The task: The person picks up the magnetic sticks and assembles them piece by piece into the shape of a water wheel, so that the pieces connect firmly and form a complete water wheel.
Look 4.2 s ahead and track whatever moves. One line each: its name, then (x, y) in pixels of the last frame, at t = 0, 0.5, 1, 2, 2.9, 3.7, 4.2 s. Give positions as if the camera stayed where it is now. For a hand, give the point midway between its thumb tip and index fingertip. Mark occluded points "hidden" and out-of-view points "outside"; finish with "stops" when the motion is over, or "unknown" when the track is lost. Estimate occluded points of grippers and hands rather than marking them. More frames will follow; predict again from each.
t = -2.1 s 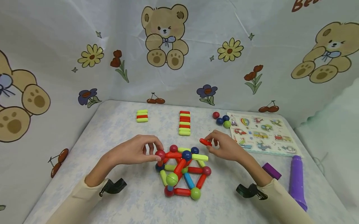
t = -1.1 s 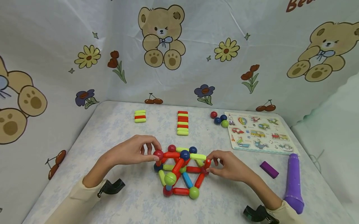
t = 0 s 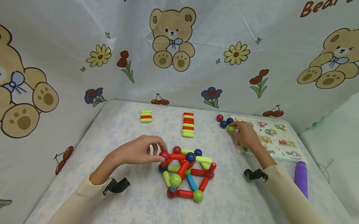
green magnetic ball: (231, 129) (223, 137) (217, 161) stops
yellow-green magnetic stick: (188, 135) (188, 135) (188, 135) (188, 135) (190, 137) (208, 157) (198, 169)
right hand: (232, 130) (226, 138) (220, 163) (205, 139) (195, 139) (212, 162) (201, 175)

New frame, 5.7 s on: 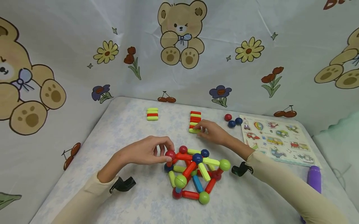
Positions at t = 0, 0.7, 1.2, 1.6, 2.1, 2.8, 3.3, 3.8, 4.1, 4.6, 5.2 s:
yellow-green magnetic stick: (195, 131) (212, 136) (232, 148) (222, 185) (207, 197) stops
dark blue magnetic ball: (232, 124) (232, 124) (232, 124) (232, 124) (232, 124) (232, 124) (232, 124) (232, 124) (232, 125) (237, 129) (223, 169)
right hand: (198, 133) (215, 138) (232, 151) (222, 185) (209, 200) (209, 198) (233, 167) (238, 125) (234, 125) (240, 130) (227, 170)

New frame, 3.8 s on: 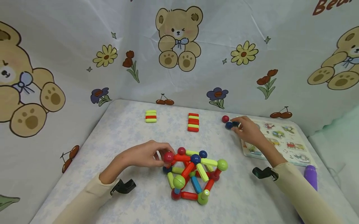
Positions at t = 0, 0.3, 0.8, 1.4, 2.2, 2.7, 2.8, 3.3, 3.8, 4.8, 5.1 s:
dark blue magnetic ball: (229, 125) (229, 126) (234, 130) (221, 168) (210, 188) (209, 191) (210, 191) (211, 183) stops
left hand: (172, 162) (176, 163) (177, 163) (177, 163) (176, 163) (177, 164) (177, 164) (173, 169) (170, 170) (155, 121) (154, 122)
right hand: (235, 126) (231, 127) (237, 131) (224, 169) (210, 186) (209, 190) (208, 191) (225, 173) (218, 176) (217, 172) (217, 173)

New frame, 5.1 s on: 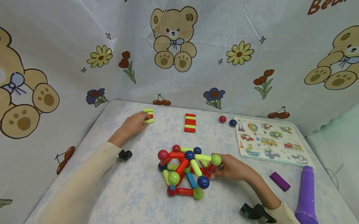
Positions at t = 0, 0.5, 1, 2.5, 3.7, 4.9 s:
yellow-green magnetic stick: (149, 121) (159, 128) (169, 164) stops
red magnetic stick: (150, 116) (150, 116) (150, 116) (150, 116) (148, 122) (177, 167)
left hand: (151, 122) (162, 132) (170, 165) (166, 148) (148, 123) (178, 171)
right hand: (213, 173) (213, 174) (213, 173) (213, 173) (213, 172) (216, 163)

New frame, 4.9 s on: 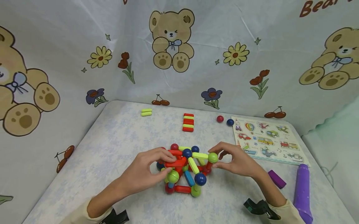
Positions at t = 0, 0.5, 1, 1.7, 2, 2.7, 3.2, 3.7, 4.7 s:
red magnetic stick: (174, 164) (188, 178) stops
yellow-green magnetic stick: (146, 114) (146, 114) (146, 114) (146, 114) (147, 115) (147, 116) (157, 121) (193, 139) (209, 169)
left hand: (175, 168) (188, 183) (189, 183) (181, 161) (158, 121) (149, 117) (159, 123) (195, 142) (212, 173)

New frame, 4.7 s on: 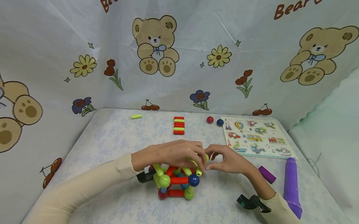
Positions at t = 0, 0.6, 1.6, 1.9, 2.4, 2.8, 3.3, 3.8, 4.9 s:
magnetic stick and ball wheel structure: (178, 173) (178, 173) (177, 172) (177, 172) (177, 173) (177, 172) (177, 165) (178, 158) (179, 150)
green magnetic ball: (206, 158) (206, 157) (203, 157) (203, 157) (204, 158) (204, 158) (203, 152) (203, 145) (203, 140)
yellow-green magnetic stick: (187, 170) (187, 170) (187, 170) (187, 170) (185, 169) (185, 168) (185, 160) (185, 153) (185, 149)
yellow-green magnetic stick: (190, 189) (190, 189) (190, 189) (190, 189) (190, 190) (190, 190) (189, 181) (189, 172) (188, 166)
dark blue magnetic ball: (194, 180) (194, 180) (194, 180) (194, 180) (193, 181) (193, 182) (192, 172) (191, 164) (192, 161)
yellow-green magnetic stick: (158, 169) (158, 169) (158, 169) (158, 169) (157, 168) (158, 168) (159, 158) (160, 151) (161, 147)
red magnetic stick: (179, 180) (179, 180) (179, 180) (179, 180) (178, 181) (178, 182) (178, 171) (178, 163) (179, 160)
yellow-green magnetic stick: (199, 170) (199, 169) (198, 167) (198, 167) (198, 169) (199, 169) (198, 161) (197, 154) (197, 150)
left hand: (202, 173) (202, 172) (163, 147) (154, 168) (158, 170) (159, 170) (159, 161) (161, 155) (162, 146)
right hand: (206, 164) (204, 163) (200, 168) (199, 168) (200, 169) (197, 171) (196, 164) (196, 157) (197, 149)

